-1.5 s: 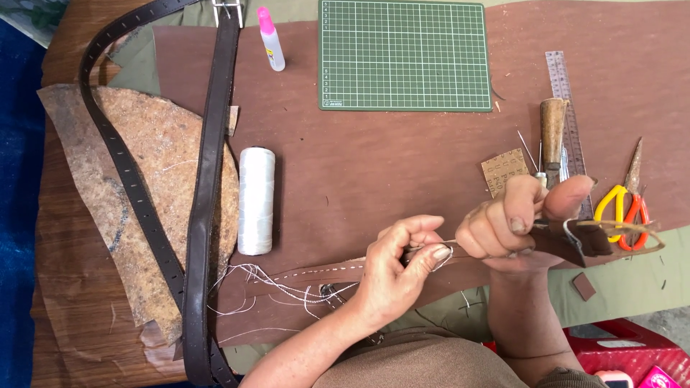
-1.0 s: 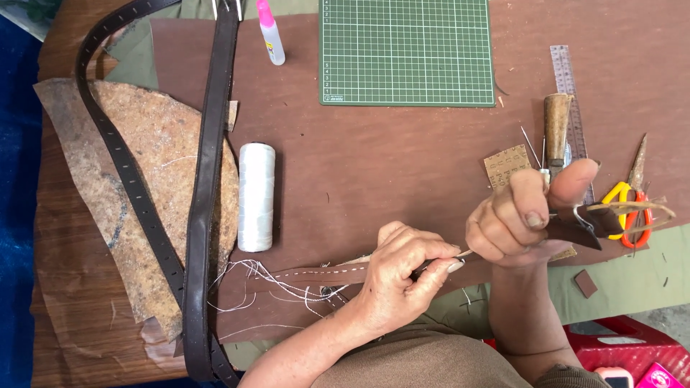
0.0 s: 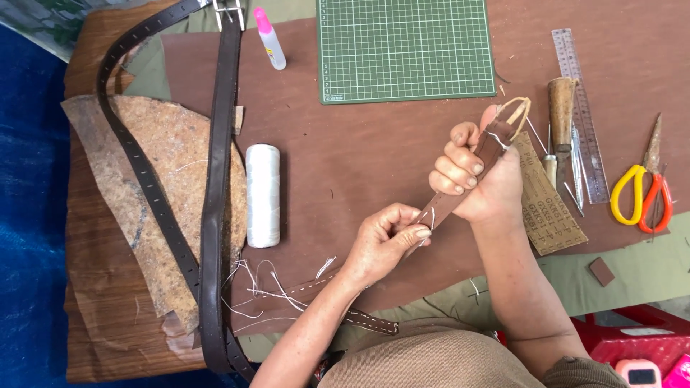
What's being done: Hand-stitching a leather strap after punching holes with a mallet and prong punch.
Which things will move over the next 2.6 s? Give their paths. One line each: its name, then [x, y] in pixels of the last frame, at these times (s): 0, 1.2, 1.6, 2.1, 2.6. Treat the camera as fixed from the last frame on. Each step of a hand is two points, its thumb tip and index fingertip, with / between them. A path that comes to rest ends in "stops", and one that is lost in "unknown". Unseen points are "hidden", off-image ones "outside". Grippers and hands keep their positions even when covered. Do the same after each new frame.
partly stitched brown leather strap: [423, 222] [405, 210] [391, 213] [381, 208] [359, 205]
stitched brown strap with buckle: [415, 244] [389, 241] [370, 239] [373, 225] [365, 227]
white stitching thread: [282, 289] [282, 289] [282, 289] [282, 289] [369, 213]
left hand: [427, 230]/[427, 220] [382, 266]/[366, 230] [360, 256]/[350, 236] [356, 247]/[338, 224] [335, 235]/[315, 219]
right hand: [495, 111]/[459, 142] [500, 115]/[467, 123] [462, 130]/[460, 127] [471, 133]/[467, 132] [471, 130]/[470, 128]

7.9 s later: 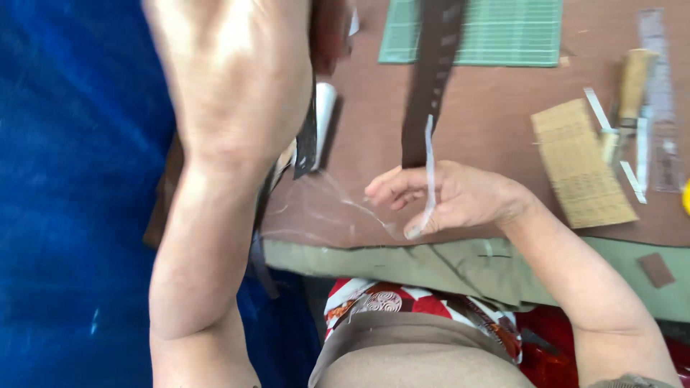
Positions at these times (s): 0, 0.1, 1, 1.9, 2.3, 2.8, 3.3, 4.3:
partly stitched brown leather strap: hidden [555, 17] [421, 129] [397, 161] [393, 157] [408, 168] [383, 149] [424, 131]
stitched brown strap with buckle: hidden [350, 133] [252, 126] stops
white stitching thread: [429, 194] [398, 184] [409, 162] [427, 179] [439, 182] [451, 180] [433, 164] [451, 165]
right hand: [406, 236]/[376, 201] [430, 202]/[406, 166] [516, 133]/[517, 122] [515, 132]/[513, 131] [513, 130]/[510, 129] [525, 127]/[523, 126] [500, 114]/[494, 119] [488, 110]/[482, 93]

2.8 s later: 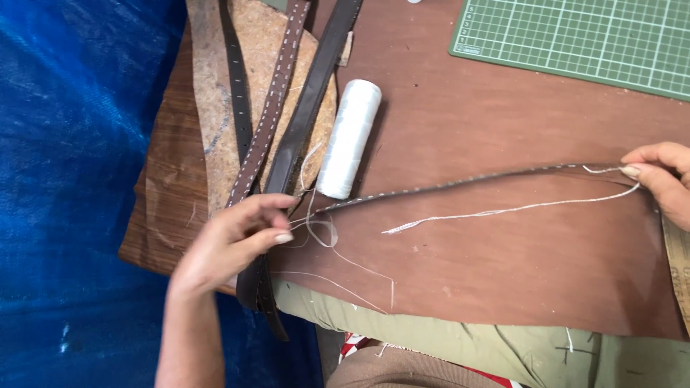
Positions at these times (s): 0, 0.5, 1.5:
partly stitched brown leather strap: [453, 184] [442, 176] [510, 168]
white stitching thread: [507, 210] [509, 210] [544, 226]
left hand: [286, 236]/[295, 203] [357, 151]/[355, 120] [531, 156]/[526, 163]
right hand: [629, 167]/[624, 163] [631, 165]/[614, 167] [629, 166]/[606, 128]

